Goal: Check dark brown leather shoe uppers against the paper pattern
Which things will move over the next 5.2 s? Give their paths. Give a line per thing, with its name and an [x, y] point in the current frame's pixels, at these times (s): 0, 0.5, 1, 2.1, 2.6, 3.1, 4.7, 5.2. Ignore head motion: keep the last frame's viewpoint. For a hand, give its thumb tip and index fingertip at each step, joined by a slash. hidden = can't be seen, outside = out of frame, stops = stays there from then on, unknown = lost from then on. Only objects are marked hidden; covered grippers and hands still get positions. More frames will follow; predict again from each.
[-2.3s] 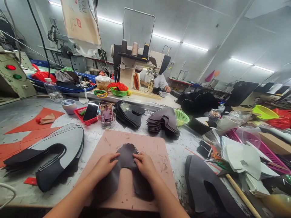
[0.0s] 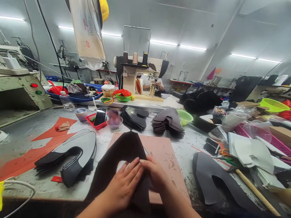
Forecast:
dark brown leather shoe upper: [125, 151] [166, 152] hidden [145, 162] [145, 163] [145, 163] [141, 159] [129, 188]
grey and black shoe pattern piece: [122, 165] [137, 156] [144, 153] [128, 151] stops
left hand: [131, 183]/[144, 168] [141, 185]/[149, 173] [133, 192]/[134, 193] [111, 207]/[118, 198] [111, 208]/[120, 198] [111, 207]/[119, 197] [146, 212]/[150, 176] unknown
right hand: [143, 158]/[133, 159] [171, 144]/[168, 142] unknown

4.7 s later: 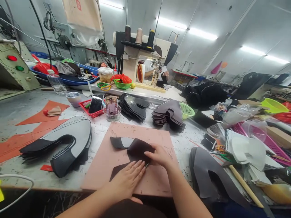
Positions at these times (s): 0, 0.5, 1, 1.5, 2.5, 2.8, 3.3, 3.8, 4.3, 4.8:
dark brown leather shoe upper: [139, 151] [126, 183] [132, 164] [140, 147] [135, 147] [141, 156] [136, 152] [135, 167] [136, 169] [136, 165]
right hand: [146, 153]/[143, 149] [144, 180]/[142, 174] [151, 148]/[149, 147] [149, 147]/[151, 146] [154, 146]/[150, 143] [159, 148]/[154, 146] [136, 163]/[130, 161] [124, 159]/[119, 145] [119, 162]/[117, 142] [119, 149]/[121, 147]

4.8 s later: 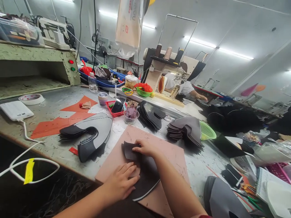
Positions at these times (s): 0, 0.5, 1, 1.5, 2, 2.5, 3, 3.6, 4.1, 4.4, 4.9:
dark brown leather shoe upper: [146, 170] [146, 174] [147, 169] [146, 173] [146, 174] [146, 174] [146, 171] [145, 168] [139, 167] [143, 168] [149, 155]
left hand: [134, 186]/[139, 178] [135, 188]/[135, 174] [126, 173]/[126, 157] [122, 172]/[124, 157] [121, 171]/[123, 156] [122, 173]/[123, 158] [128, 176]/[128, 155] [135, 175]/[137, 154] [135, 171]/[139, 150] [135, 173]/[141, 153] [149, 152]/[148, 151]
right hand: [133, 150]/[135, 148] [131, 151]/[132, 151] [134, 151]/[135, 153] [133, 150]/[135, 152] [133, 150]/[135, 152] [132, 149]/[135, 152] [144, 152]/[146, 153] [151, 150]/[150, 149] [136, 170]/[138, 153] [152, 170]/[157, 157] [158, 153]/[153, 144]

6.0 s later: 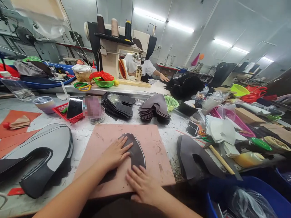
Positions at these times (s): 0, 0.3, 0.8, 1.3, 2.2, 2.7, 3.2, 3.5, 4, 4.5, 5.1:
dark brown leather shoe upper: [133, 150] [133, 149] [129, 129] [150, 102] [157, 103] stops
dark brown leather shoe upper: [190, 148] [190, 148] [190, 148] [190, 148] [190, 148] [179, 151] [166, 156] [180, 162] [123, 159] [123, 157] [124, 148]
grey and black shoe pattern piece: [54, 140] [54, 140] [54, 140] [54, 140] [54, 140] [43, 146] [48, 146] [121, 148] [124, 145] [123, 139] hidden
left hand: [129, 153]/[132, 143] [130, 156]/[132, 143] [118, 150]/[120, 136] unknown
right hand: [131, 196]/[125, 176] [143, 157]/[139, 151] [139, 129]/[136, 130] [153, 105]/[153, 101] unknown

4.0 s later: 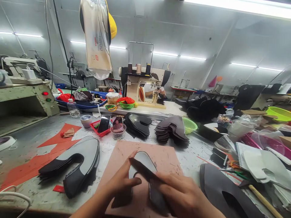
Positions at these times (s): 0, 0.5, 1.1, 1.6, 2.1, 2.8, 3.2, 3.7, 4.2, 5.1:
dark brown leather shoe upper: [145, 171] [142, 174] [143, 166] [143, 166] [143, 166] [154, 171] [154, 172] [149, 166] [142, 164] [150, 169]
grey and black shoe pattern piece: [145, 160] [143, 154] hidden hidden hidden hidden hidden hidden hidden hidden
left hand: [141, 182]/[138, 154] [134, 176]/[133, 161] [133, 165]/[137, 160] [133, 165]/[136, 160] [139, 164]/[141, 162] [153, 167]/[157, 160] [155, 172]/[156, 159] [152, 159]/[152, 153] [139, 163]/[142, 159] [152, 166]/[151, 154]
right hand: [166, 189]/[151, 181] [154, 175]/[149, 167] [152, 168]/[147, 161] [152, 168]/[148, 161] [152, 167]/[147, 161] [170, 195]/[168, 195] [171, 197]/[167, 196] [161, 186]/[156, 182] [142, 170]/[144, 157] [147, 212]/[148, 181]

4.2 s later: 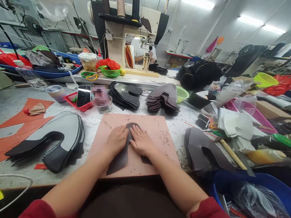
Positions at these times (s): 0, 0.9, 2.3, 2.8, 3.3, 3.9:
dark brown leather shoe upper: [130, 134] [138, 138] [162, 94] stops
dark brown leather shoe upper: [198, 141] [198, 141] [198, 141] [198, 141] [198, 142] [180, 150]
grey and black shoe pattern piece: [66, 126] [66, 126] [66, 126] [56, 131] [41, 133] [131, 135]
left hand: [126, 135]/[129, 131] [139, 136]/[138, 126] [66, 94]/[65, 92] [40, 132]/[40, 131] [29, 133]/[41, 121] [128, 156]/[126, 138]
right hand: [129, 141]/[131, 129] [135, 172]/[135, 149] [181, 114]/[180, 113] unknown

